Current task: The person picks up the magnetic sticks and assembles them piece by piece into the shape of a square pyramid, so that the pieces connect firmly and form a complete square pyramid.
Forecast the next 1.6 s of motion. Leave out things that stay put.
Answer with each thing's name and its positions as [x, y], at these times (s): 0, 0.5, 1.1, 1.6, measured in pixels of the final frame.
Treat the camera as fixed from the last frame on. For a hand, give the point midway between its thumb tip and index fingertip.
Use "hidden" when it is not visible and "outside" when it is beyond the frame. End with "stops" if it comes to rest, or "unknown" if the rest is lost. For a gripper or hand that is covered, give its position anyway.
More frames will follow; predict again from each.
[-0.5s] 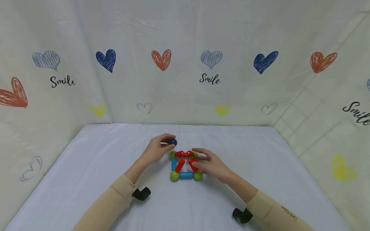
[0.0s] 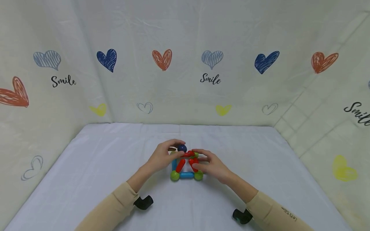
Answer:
left hand: [189, 149] [192, 153] [192, 156] [191, 158]

